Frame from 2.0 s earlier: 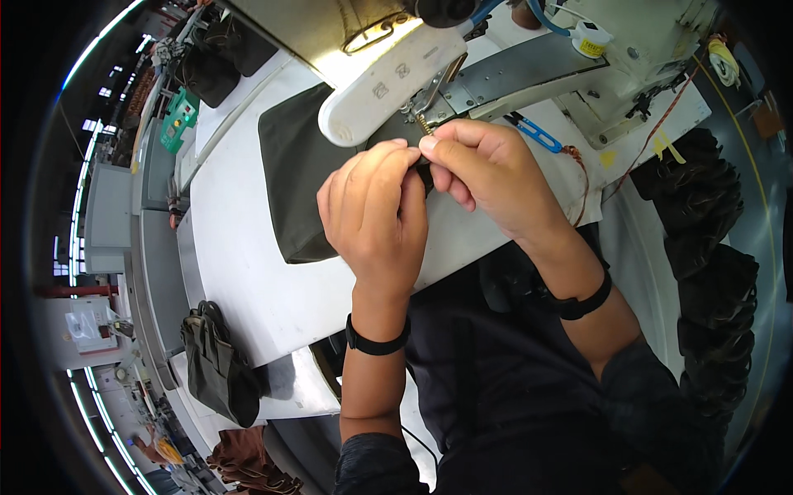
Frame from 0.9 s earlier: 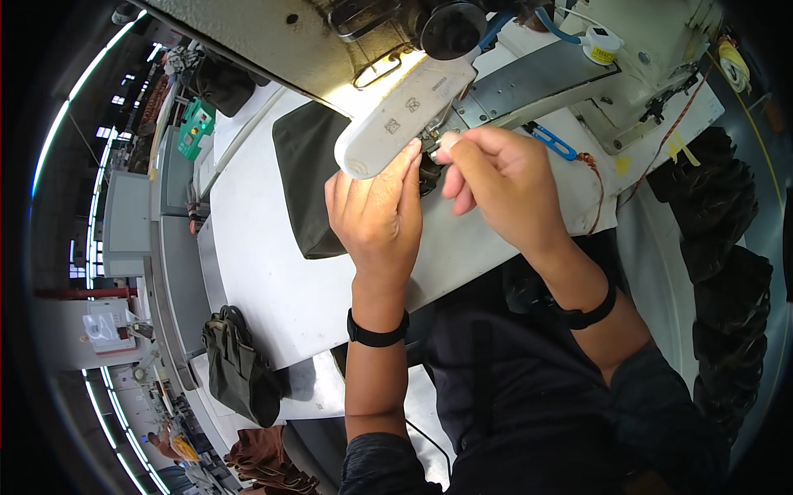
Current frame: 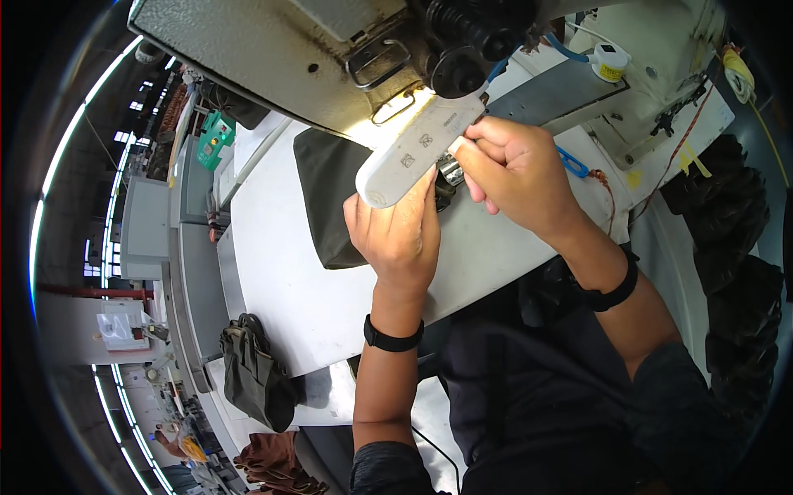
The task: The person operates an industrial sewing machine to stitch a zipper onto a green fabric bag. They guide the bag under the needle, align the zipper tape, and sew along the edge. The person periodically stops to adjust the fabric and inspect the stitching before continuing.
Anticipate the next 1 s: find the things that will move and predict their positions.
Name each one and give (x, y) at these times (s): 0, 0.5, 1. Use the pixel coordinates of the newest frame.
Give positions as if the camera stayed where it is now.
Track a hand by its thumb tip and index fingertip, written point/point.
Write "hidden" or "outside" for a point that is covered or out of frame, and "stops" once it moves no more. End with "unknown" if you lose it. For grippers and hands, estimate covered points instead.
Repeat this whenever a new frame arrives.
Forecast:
olive green fabric zipper bag: (344, 188) (342, 188) (375, 188)
left hand: (427, 178)/(429, 166) (423, 169)/(425, 160) (382, 217)/(354, 188)

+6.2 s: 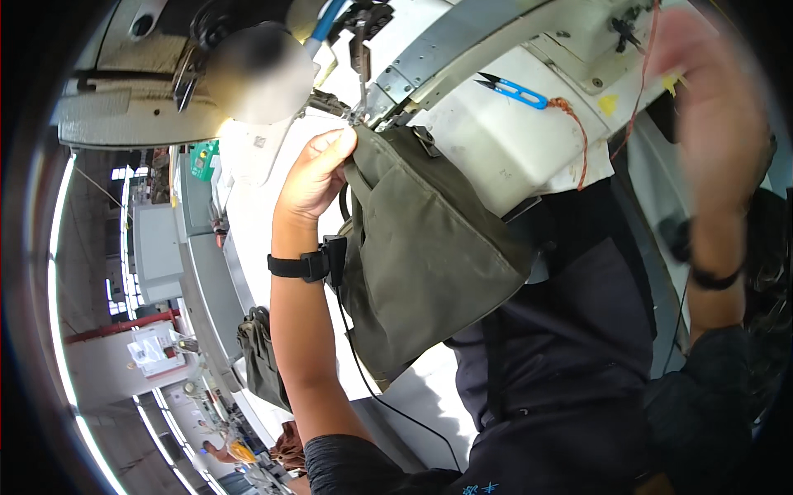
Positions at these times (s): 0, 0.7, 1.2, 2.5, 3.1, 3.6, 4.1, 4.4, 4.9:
olive green fabric zipper bag: (419, 247) (408, 246) (408, 238) (405, 222) (407, 221) (408, 222) (411, 219) (411, 216) (363, 186)
left hand: (346, 128)/(368, 136) (372, 158)/(376, 145) (370, 150)/(367, 141) (381, 128)/(352, 141) (380, 135)/(367, 108) (377, 134)/(364, 100) (376, 136)/(364, 81) (367, 134)/(359, 90) (358, 227)/(340, 151)

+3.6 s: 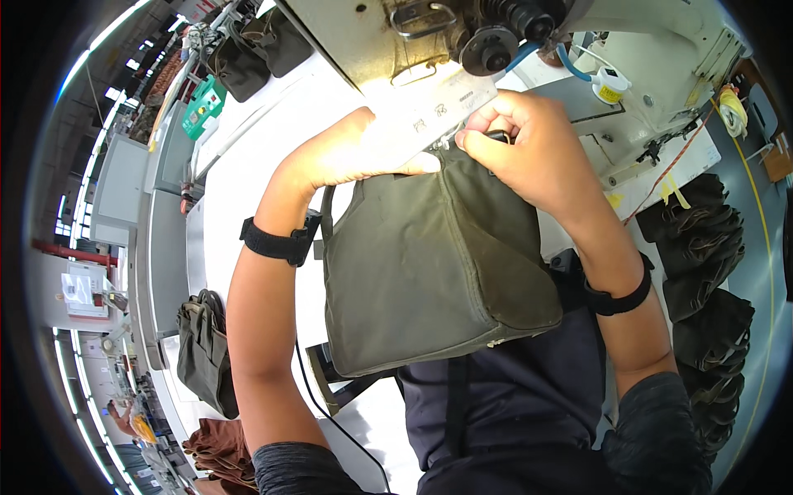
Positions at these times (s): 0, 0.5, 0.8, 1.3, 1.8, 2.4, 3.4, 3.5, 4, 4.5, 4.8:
olive green fabric zipper bag: (434, 257) (434, 255) (435, 252) (408, 210) (353, 202) (357, 198) (356, 206) (355, 201) (358, 200) (357, 195) (349, 196)
left hand: (430, 165)/(424, 128) (426, 166)/(427, 110) (419, 161)/(419, 116) (392, 248)/(406, 168) (418, 235)/(424, 166) (412, 228)/(430, 160) (452, 240)/(433, 186) (452, 237)/(432, 195) (445, 202)/(430, 183) (434, 196)/(420, 184) (434, 190)/(422, 185)
right hand: (468, 136)/(478, 141) (468, 136)/(476, 137) (464, 128)/(479, 130) (458, 193)/(453, 184) (445, 190)/(448, 213) (448, 135)/(469, 202) (467, 188)/(445, 195) (467, 184)/(445, 191) (466, 192)/(454, 184) (453, 196)/(440, 205) (445, 205)/(429, 194)

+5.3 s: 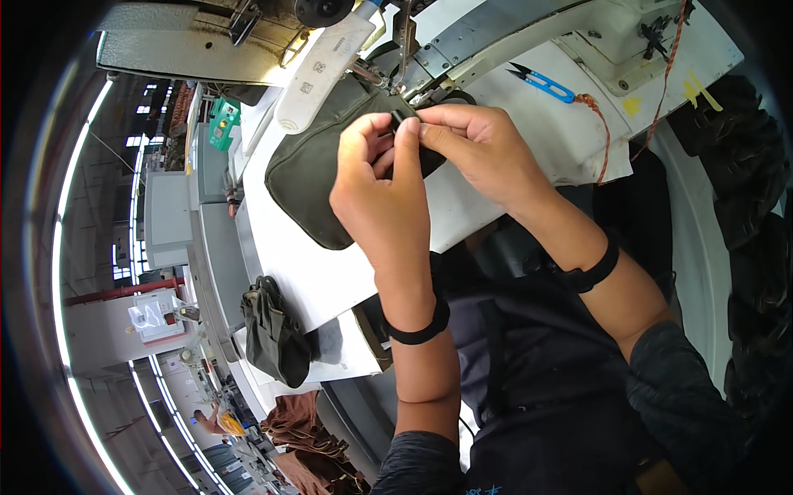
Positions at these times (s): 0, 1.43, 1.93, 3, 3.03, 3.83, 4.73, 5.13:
olive green fabric zipper bag: (332, 158) (342, 149) (335, 151) (336, 144) (335, 144) (341, 148) (338, 147) (331, 142)
left hand: (410, 124)/(391, 119) (399, 127)/(393, 125) (390, 120)/(386, 120) (387, 113)/(385, 113) (385, 111)/(384, 111) (414, 186)/(400, 136) (401, 177)/(402, 117) (397, 173)/(393, 106)
right hand: (420, 126)/(411, 132) (421, 117)/(415, 129) (415, 115)/(415, 133) (423, 119)/(432, 135) (422, 117)/(433, 135) (430, 141)/(423, 144) (425, 110)/(415, 116) (425, 90)/(469, 112)

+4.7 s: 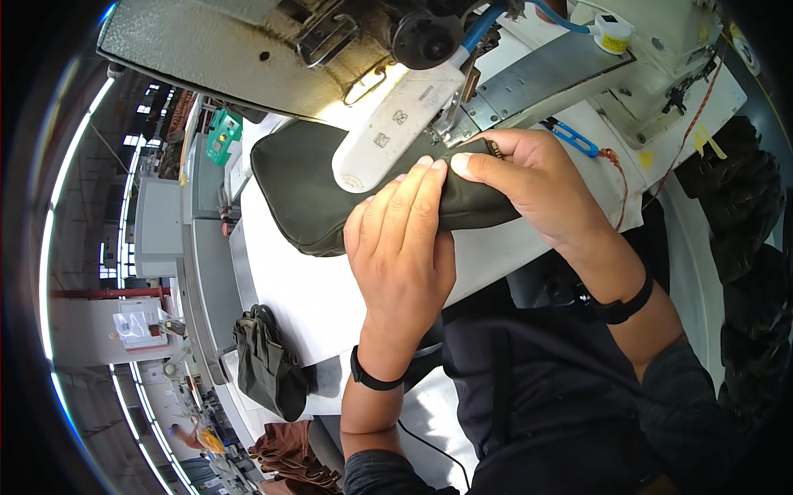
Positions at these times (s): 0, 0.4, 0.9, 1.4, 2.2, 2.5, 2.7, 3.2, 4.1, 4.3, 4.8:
olive green fabric zipper bag: (365, 192) (358, 185) (356, 165) (366, 172) (359, 169) (359, 161) (356, 172) (371, 172) (375, 141) (402, 126) (430, 125)
left hand: (427, 227)/(439, 167) (425, 223)/(430, 154) (404, 211)/(435, 159) (431, 219)/(442, 158) (430, 223)/(442, 159) (433, 219)/(440, 153) (434, 224)/(438, 161) (424, 214)/(437, 152) (486, 184)/(440, 144) (440, 176)/(426, 147) (446, 172)/(443, 152)
right hand: (463, 161)/(449, 166) (461, 139)/(504, 167) (474, 126)/(463, 118) (461, 127)/(469, 116) (462, 116)/(470, 114) (461, 112)/(468, 110) (458, 117)/(469, 115) (455, 109)/(463, 111) (467, 130)/(475, 129) (466, 137)/(469, 138) (438, 107)/(454, 112)

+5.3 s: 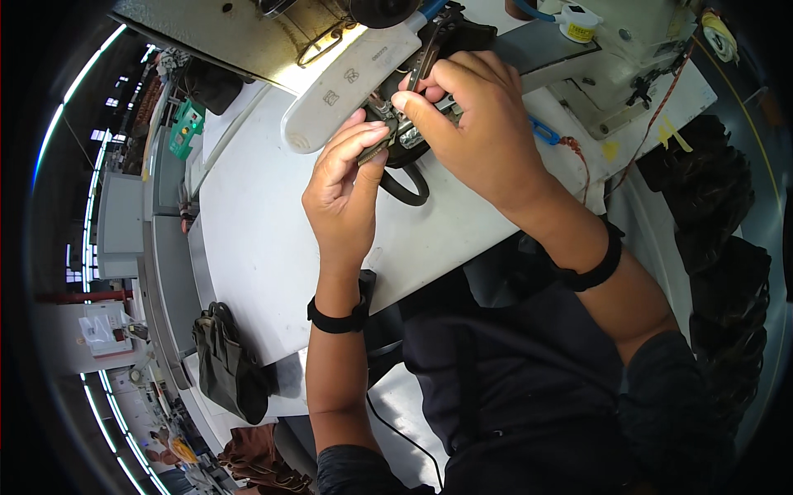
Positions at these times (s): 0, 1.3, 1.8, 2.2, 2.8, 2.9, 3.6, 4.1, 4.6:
left hand: (384, 155)/(383, 135) (394, 173)/(401, 151) (389, 163)/(388, 143) (381, 152)/(377, 136) (383, 148)/(381, 136) (377, 145)/(376, 134) (387, 146)/(380, 130) (366, 140)/(365, 126) (382, 165)/(391, 140)
right hand: (405, 103)/(420, 98) (421, 154)/(403, 158) (409, 153)/(399, 157) (400, 150)/(395, 161) (403, 147)/(396, 163) (399, 150)/(394, 159) (408, 150)/(412, 166) (404, 152)/(404, 162) (410, 154)/(399, 161)

